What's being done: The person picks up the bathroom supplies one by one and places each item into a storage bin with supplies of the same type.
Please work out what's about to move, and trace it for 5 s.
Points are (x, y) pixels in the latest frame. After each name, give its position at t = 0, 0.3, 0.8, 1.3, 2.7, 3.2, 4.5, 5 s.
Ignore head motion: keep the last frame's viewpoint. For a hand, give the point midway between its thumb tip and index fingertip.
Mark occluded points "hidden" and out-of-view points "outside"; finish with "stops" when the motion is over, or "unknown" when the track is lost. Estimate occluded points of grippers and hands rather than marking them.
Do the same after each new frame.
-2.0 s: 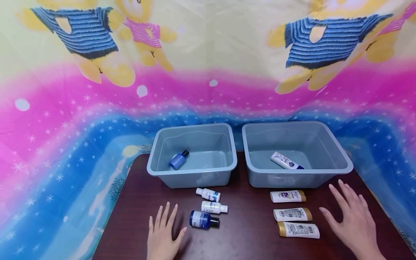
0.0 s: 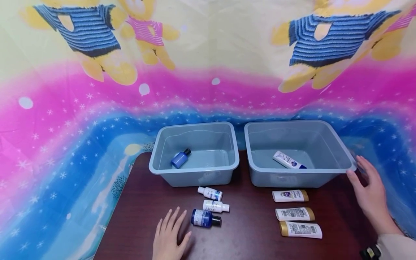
left hand: (190, 223) (195, 225) (205, 225) (221, 220) (258, 225) (279, 232) (310, 231) (310, 235)

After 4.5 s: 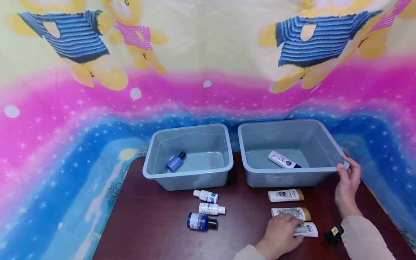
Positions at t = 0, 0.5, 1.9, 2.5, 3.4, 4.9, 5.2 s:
white shampoo bottle with gold cap: (297, 230) (299, 232) (303, 245) (294, 229) (281, 199) (275, 163) (276, 159)
left hand: (305, 230) (305, 234) (307, 245) (298, 230) (284, 201) (280, 164) (280, 161)

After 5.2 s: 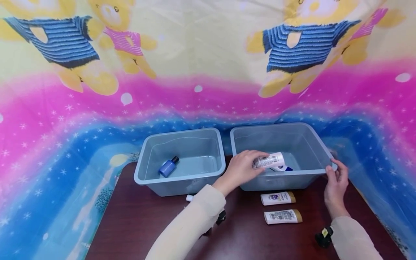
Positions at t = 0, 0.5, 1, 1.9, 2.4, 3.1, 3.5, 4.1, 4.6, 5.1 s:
left hand: (270, 164) (269, 163) (268, 165) (263, 163) (266, 165) (277, 173) (283, 180) (286, 195) (289, 205) (289, 212)

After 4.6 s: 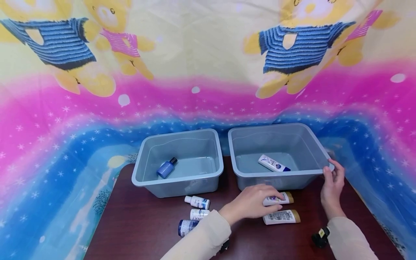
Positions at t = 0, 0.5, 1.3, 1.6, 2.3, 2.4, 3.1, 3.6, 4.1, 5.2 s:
left hand: (286, 205) (287, 212) (290, 220) (291, 219) (292, 216) (292, 216) (289, 218) (288, 218) (290, 218) (292, 216)

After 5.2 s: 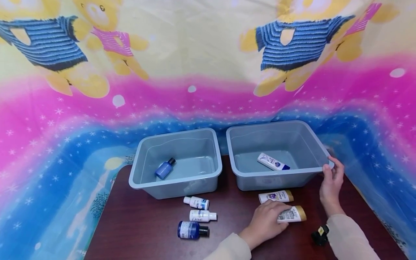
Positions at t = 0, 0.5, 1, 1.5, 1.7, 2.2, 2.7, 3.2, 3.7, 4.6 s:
white shampoo bottle with gold cap: (286, 214) (289, 211) (286, 203) (282, 197) (283, 196) (280, 189) (280, 177) (277, 168) (278, 163) (274, 160)
left hand: (292, 216) (295, 212) (290, 204) (287, 199) (286, 197) (284, 189) (283, 178) (282, 170) (283, 163) (280, 161)

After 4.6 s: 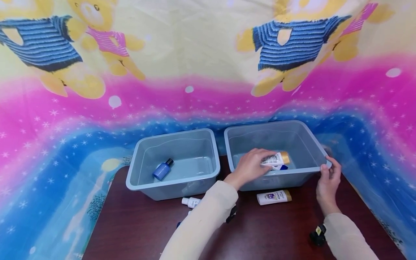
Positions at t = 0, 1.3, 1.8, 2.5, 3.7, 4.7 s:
white shampoo bottle with gold cap: (272, 160) hidden hidden hidden (268, 171) (268, 171)
left hand: (278, 161) (275, 159) (277, 159) (287, 171) (290, 195) (284, 203)

